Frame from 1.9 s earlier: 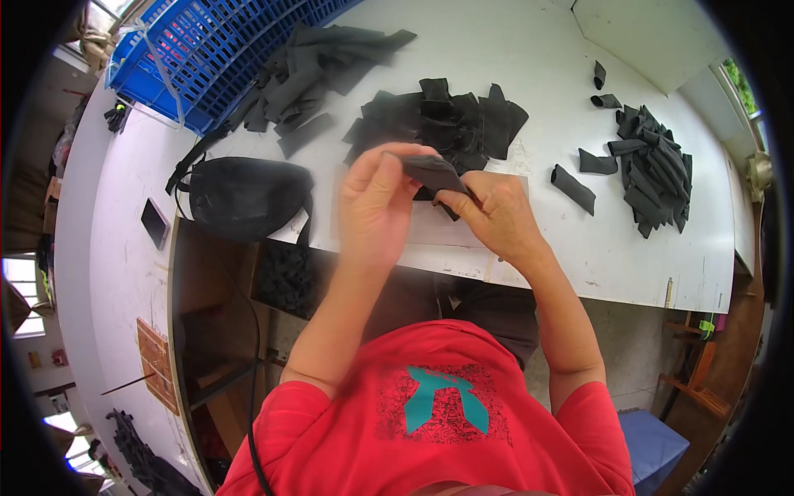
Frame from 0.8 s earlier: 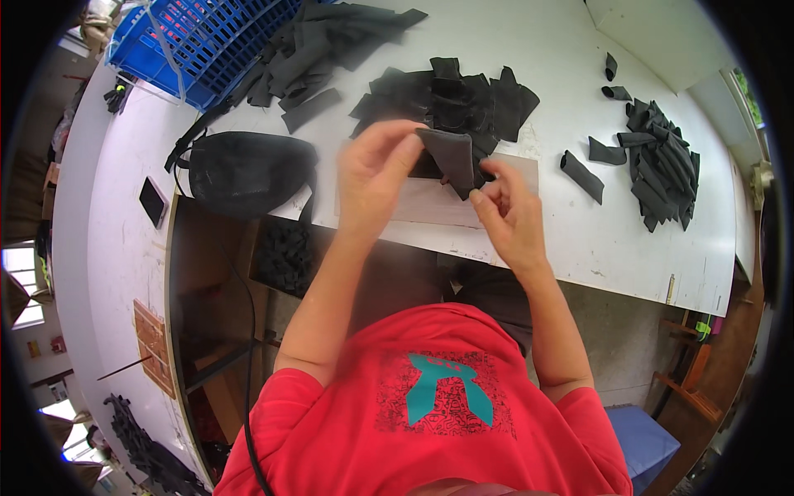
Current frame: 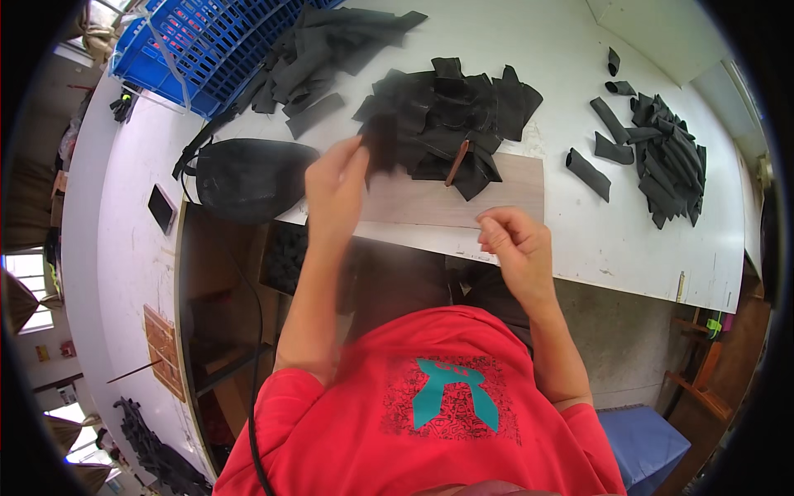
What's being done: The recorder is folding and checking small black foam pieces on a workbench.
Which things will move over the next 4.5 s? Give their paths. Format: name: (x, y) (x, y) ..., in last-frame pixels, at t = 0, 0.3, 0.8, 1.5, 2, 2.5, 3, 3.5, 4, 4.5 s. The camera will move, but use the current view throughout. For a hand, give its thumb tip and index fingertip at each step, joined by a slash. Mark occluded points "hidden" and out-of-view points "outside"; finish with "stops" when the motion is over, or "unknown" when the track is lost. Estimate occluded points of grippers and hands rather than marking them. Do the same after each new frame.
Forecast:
black fabric sleeve piece: (380, 144) (448, 233) (470, 255) (474, 251) (461, 246) (455, 251) (459, 229) (470, 223) (459, 222) (461, 191)
left hand: (366, 156)/(367, 145) (435, 232)/(444, 225) (451, 244)/(454, 243) (461, 246)/(458, 255) (447, 242)/(446, 245) (445, 243)/(444, 246) (435, 241)/(427, 230) (421, 235)/(419, 226) (455, 259)/(454, 228) (410, 181)/(460, 133)
right hand: (491, 219)/(486, 215) (466, 227)/(465, 233) (469, 246)/(468, 247) (464, 253)/(475, 246) (466, 262)/(472, 246) (468, 262)/(474, 244) (461, 249)/(466, 240) (448, 240)/(445, 254) (469, 231)/(465, 241) (484, 122)/(489, 157)

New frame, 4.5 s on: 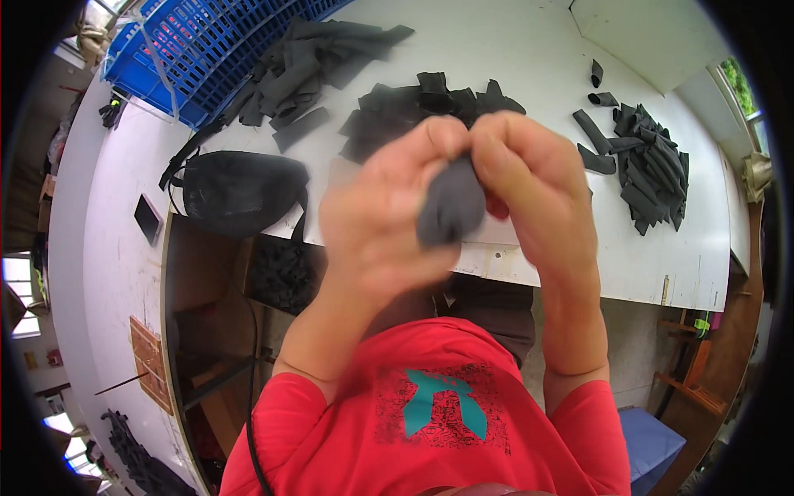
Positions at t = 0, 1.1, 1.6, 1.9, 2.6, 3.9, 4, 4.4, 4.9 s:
black fabric sleeve piece: (452, 203) (445, 189) (467, 184) (459, 185) (442, 189) (576, 81) stops
black fabric sleeve piece: hidden hidden hidden hidden hidden (415, 238) (431, 237) (477, 238) (479, 237)
left hand: (405, 194)/(453, 149) (438, 180)/(444, 165) (479, 197)/(484, 185) (476, 194)/(475, 167) (405, 166)/(425, 165) (406, 285)/(417, 275) (407, 277)/(411, 266) (438, 286)/(435, 265) (431, 261)/(434, 258)
right hand: (475, 138)/(479, 171) (462, 183)/(470, 178) (452, 200)/(452, 188) (445, 207)/(454, 207) (434, 205)/(454, 207) (442, 228)/(420, 248) (431, 253)/(415, 257) (474, 243)/(460, 254) (473, 242)/(460, 252)

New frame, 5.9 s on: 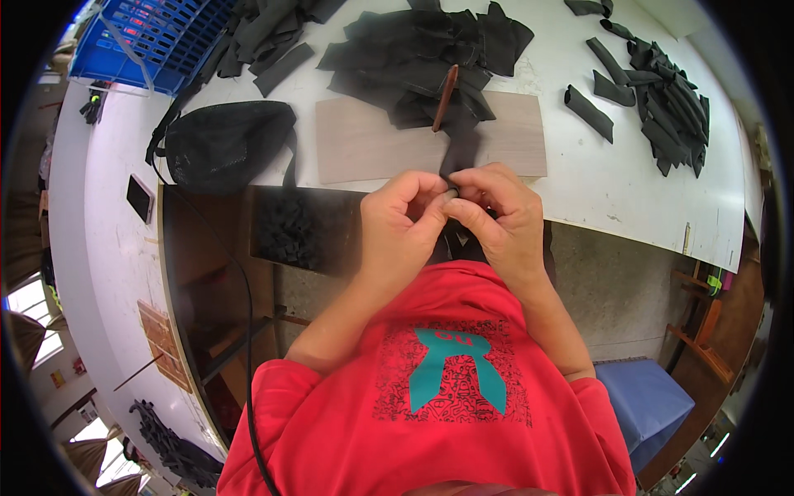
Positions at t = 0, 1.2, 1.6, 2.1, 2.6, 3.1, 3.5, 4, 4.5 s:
black fabric sleeve piece: (459, 155) (460, 185) (460, 163) (450, 108) (433, 105) (429, 109) (447, 107) (431, 99) (431, 110)
left hand: (440, 194)/(438, 190) (456, 209)/(458, 160) (415, 101)/(459, 39) (413, 96)/(437, 70) (422, 100)/(417, 74) (416, 110)/(420, 102) (464, 116)/(454, 108) (393, 69)/(412, 59) (391, 87)/(408, 80)
right hand: (452, 204)/(458, 186) (477, 174)/(474, 179) (488, 90)/(497, 107) (459, 84)/(461, 106) (445, 91)/(444, 115) (432, 132)/(454, 127) (437, 134)/(436, 123) (433, 120)/(454, 115) (425, 130)/(445, 128)

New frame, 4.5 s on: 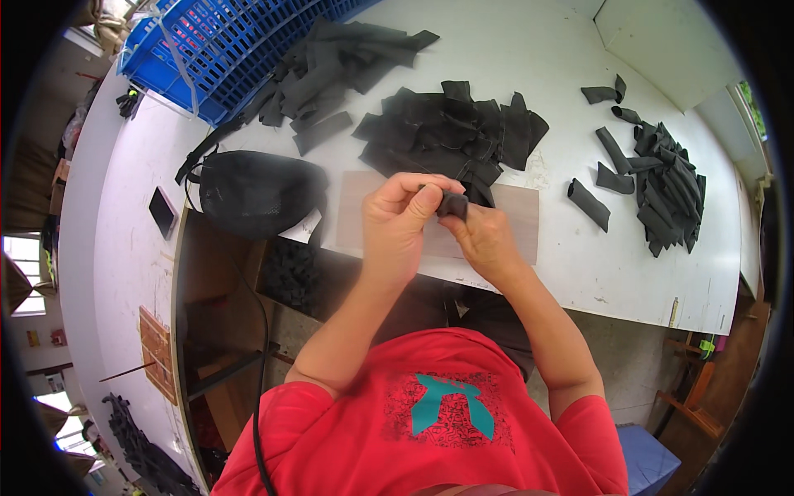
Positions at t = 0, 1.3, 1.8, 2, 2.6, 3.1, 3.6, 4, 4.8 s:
black fabric sleeve piece: (450, 203) (585, 128) stops
black fabric sleeve piece: hidden (381, 132) (453, 269) (493, 250) (501, 257) (507, 252) (505, 255) (464, 241) (456, 250)
left hand: (423, 189)/(437, 184) (360, 140)/(364, 132) (430, 255)/(442, 241) (446, 288)/(445, 264) (462, 274)/(464, 265) (467, 290)/(467, 269) (452, 275)/(457, 266) (438, 261)/(437, 254) (437, 275)/(441, 252)
right hand: (443, 219)/(460, 219) (486, 252)/(466, 269) (455, 265)/(448, 266) (494, 250)/(490, 246) (496, 263)/(491, 255) (501, 253)/(490, 260) (494, 257)/(486, 258) (486, 257)/(495, 255) (460, 275)/(455, 273)

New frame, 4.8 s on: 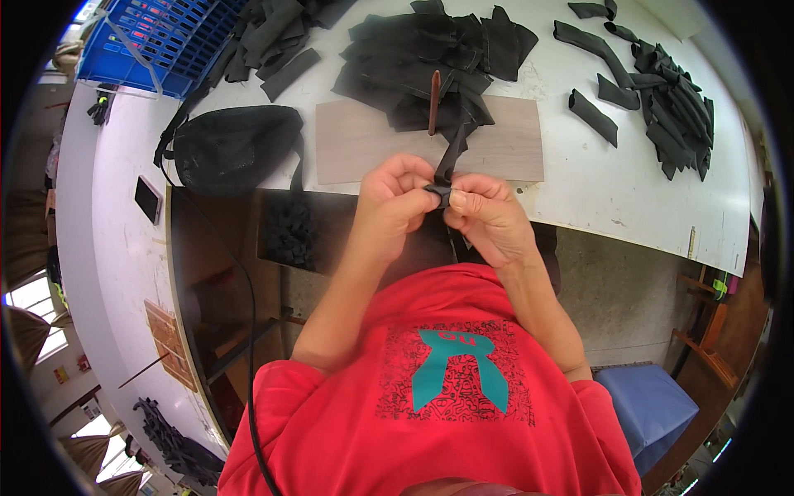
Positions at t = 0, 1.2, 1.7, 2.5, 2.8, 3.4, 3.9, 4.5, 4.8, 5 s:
black fabric sleeve piece: (449, 167) (441, 177) (460, 121) (446, 123) (449, 123) (455, 117) (410, 111) (463, 118) (464, 115) (425, 101)
left hand: (430, 198)/(432, 172) (422, 166)/(425, 149) (346, 66)/(426, 23) (418, 118)/(418, 102) (426, 97)/(435, 77) (441, 97)/(441, 68) (375, 105)/(376, 91) (474, 124)/(467, 114) (433, 95)/(439, 77) (351, 72)/(375, 61)
right hand: (457, 195)/(451, 193) (457, 171)/(465, 171) (455, 43)/(472, 83) (444, 112)/(450, 129) (450, 117)/(462, 99) (442, 140)/(452, 107) (439, 130)/(460, 119) (443, 137)/(445, 127) (445, 132)/(451, 125) (443, 127)/(459, 123)

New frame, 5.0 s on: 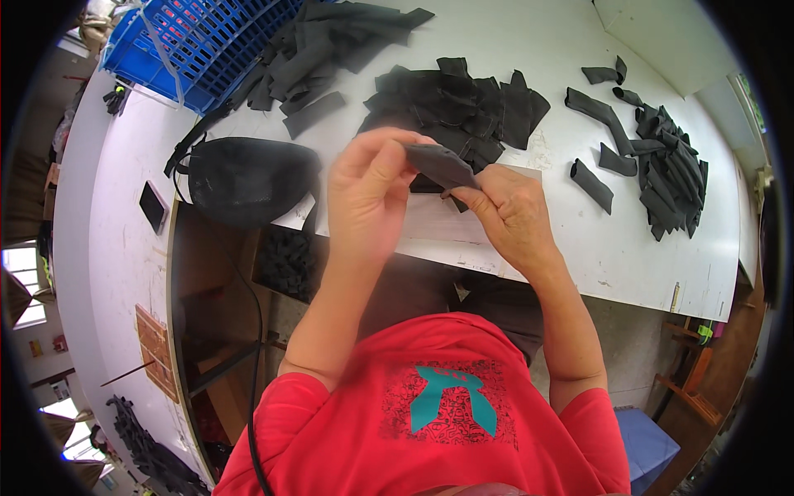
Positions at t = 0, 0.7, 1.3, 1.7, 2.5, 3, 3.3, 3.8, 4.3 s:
black fabric sleeve piece: (440, 165) (485, 186) (596, 95) stops
black fabric sleeve piece: hidden hidden (404, 103) (378, 170) (455, 244) (457, 248) (454, 231) (455, 234) (472, 234)
left hand: (387, 145)/(409, 136) (483, 209)/(483, 191) (417, 101)/(403, 105) (378, 205)/(389, 193) (449, 235)/(442, 237) (456, 253)/(454, 251) (447, 247)/(440, 235) (438, 251)/(434, 234) (462, 229)/(459, 211)
right hand: (456, 196)/(471, 193) (470, 201)/(463, 193) (570, 181)/(529, 196) (424, 246)/(433, 215) (455, 260)/(471, 267) (465, 262)/(472, 257) (461, 256)/(461, 254) (462, 239)/(459, 250) (487, 215)/(488, 221)

